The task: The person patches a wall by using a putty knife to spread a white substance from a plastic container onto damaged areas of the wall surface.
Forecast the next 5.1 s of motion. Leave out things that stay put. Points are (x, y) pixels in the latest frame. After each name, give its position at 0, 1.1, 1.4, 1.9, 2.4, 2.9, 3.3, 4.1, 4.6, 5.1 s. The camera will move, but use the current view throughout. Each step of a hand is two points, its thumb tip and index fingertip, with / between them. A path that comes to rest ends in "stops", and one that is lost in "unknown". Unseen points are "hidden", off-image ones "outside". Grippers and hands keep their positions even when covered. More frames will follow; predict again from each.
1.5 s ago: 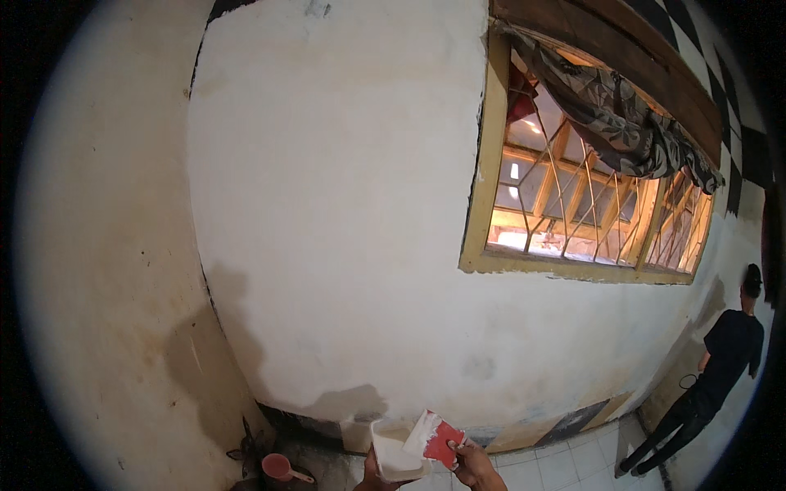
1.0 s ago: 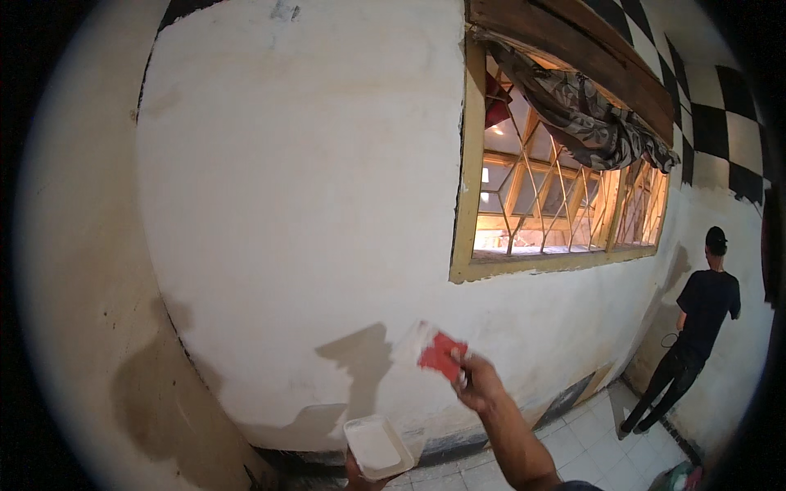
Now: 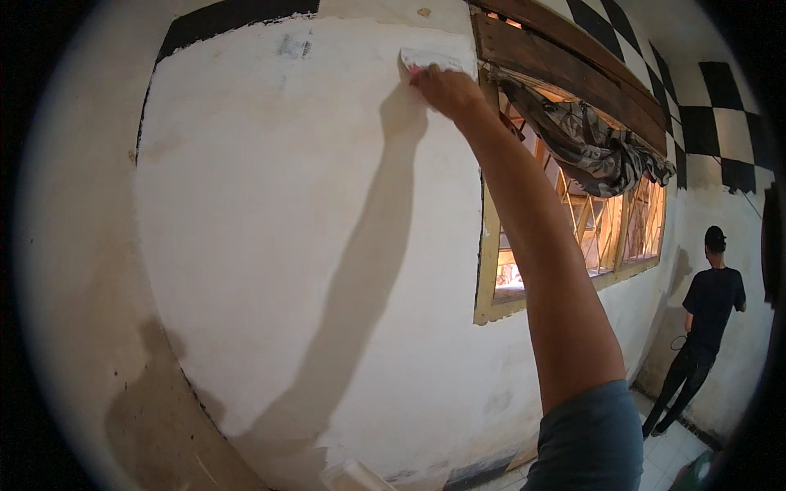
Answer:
red putty knife: (426, 66) (430, 77) (428, 252) (459, 261) (441, 233) (443, 194) (465, 81) (431, 239) (464, 103) (464, 221)
right hand: (425, 83)/(426, 76) (430, 107)/(426, 94) (446, 281)/(444, 275) (475, 246)/(473, 231) (466, 212)/(465, 216) (434, 168)/(448, 157) (491, 63)/(496, 68) (439, 225)/(447, 215) (501, 108)/(495, 103) (476, 219)/(465, 185)

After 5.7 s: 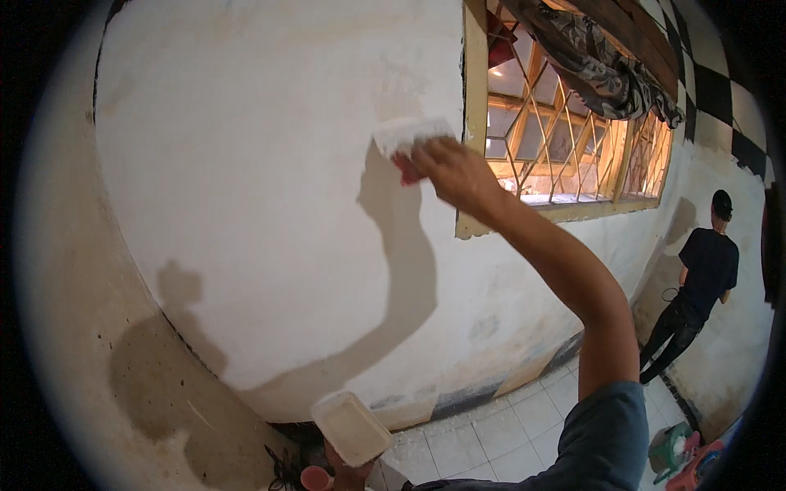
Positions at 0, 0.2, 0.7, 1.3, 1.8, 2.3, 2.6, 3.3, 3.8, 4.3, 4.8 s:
red putty knife: (408, 145) (425, 122) (399, 137) (383, 42) (412, 43) (404, 138) (391, 202) (399, 135) (394, 334) (362, 405) (374, 399)
plastic container of white putty: (351, 428) (348, 428) (350, 429) (349, 430) (347, 426) (346, 428) (349, 426) (342, 430) (348, 416) (344, 407) (373, 405)
left hand: (326, 430)/(343, 415) (322, 428)/(340, 414) (323, 430)/(342, 414) (323, 430)/(342, 415) (320, 433)/(337, 416) (321, 429)/(340, 414) (324, 427)/(342, 412) (318, 431)/(335, 416) (323, 414)/(342, 400) (327, 401)/(351, 388) (349, 398)/(371, 386)
right hand: (422, 170)/(415, 156) (452, 127)/(425, 124) (417, 142)/(406, 141) (410, 38)/(391, 40) (422, 49)/(423, 46) (421, 150)/(409, 133) (410, 213)/(406, 198) (406, 148)/(403, 146) (401, 343)/(399, 335) (369, 390)/(372, 393) (375, 390)/(381, 392)

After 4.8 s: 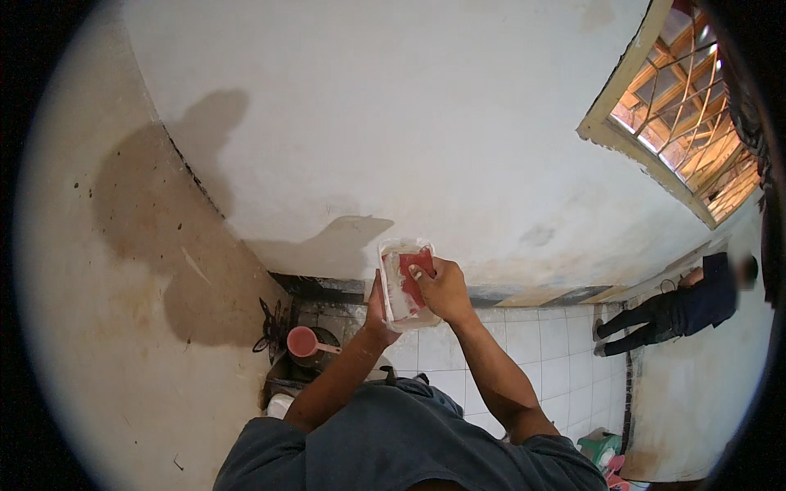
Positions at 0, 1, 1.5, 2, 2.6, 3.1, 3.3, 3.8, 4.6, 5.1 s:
red putty knife: (408, 277) (442, 267) (442, 258) (423, 257) (441, 219) (427, 240) (435, 236) (379, 225) (393, 225) (427, 315)
plastic container of white putty: (405, 285) (405, 288) (418, 306) (369, 320) (375, 338) (374, 343) (372, 344) (365, 354) (372, 350) (394, 331)
left hand: (381, 270)/(410, 260) (381, 300)/(403, 272) (392, 323)/(403, 290) (340, 330)/(355, 307) (367, 357)/(356, 327) (345, 353)/(359, 329) (343, 354)/(356, 330) (337, 365)/(350, 340) (344, 360)/(358, 335) (367, 333)/(386, 311)
right hand: (414, 268)/(418, 271) (460, 272)/(451, 263) (464, 264)/(449, 250) (429, 269)/(425, 264) (453, 220)/(451, 218) (430, 242)/(427, 237) (437, 247)/(435, 239) (365, 241)/(375, 241) (379, 230)/(392, 233) (440, 302)/(440, 293)

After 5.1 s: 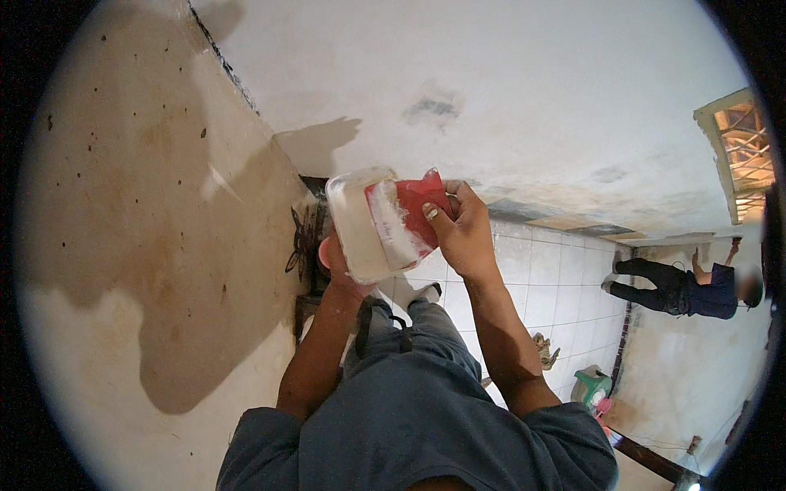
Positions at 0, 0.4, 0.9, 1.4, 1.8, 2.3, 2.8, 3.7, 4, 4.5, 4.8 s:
red putty knife: (407, 217) (408, 215) (415, 208) (395, 212) (403, 202) (410, 167) (397, 140) (421, 151) (467, 77) (432, 162) (447, 93)
plastic container of white putty: (367, 227) (387, 221) (388, 221) (390, 224) (380, 215) (356, 197) (310, 219) (309, 229) (314, 227) (312, 232) (311, 233)
left hand: (333, 220)/(365, 201) (353, 208)/(388, 189) (353, 208)/(390, 192) (347, 209)/(387, 189) (343, 204)/(381, 187) (316, 202)/(349, 179) (278, 229)/(305, 203) (274, 237)/(298, 212) (279, 235)/(304, 209) (277, 239)/(301, 213) (278, 243)/(301, 215)
right hand: (428, 204)/(433, 194) (426, 210)/(434, 195) (430, 204)/(439, 190) (416, 205)/(423, 192) (424, 195)/(421, 187) (434, 188)/(431, 172) (404, 156)/(401, 149) (433, 161)/(430, 153) (492, 75)/(480, 75) (438, 171)/(436, 165) (464, 90)/(452, 92)

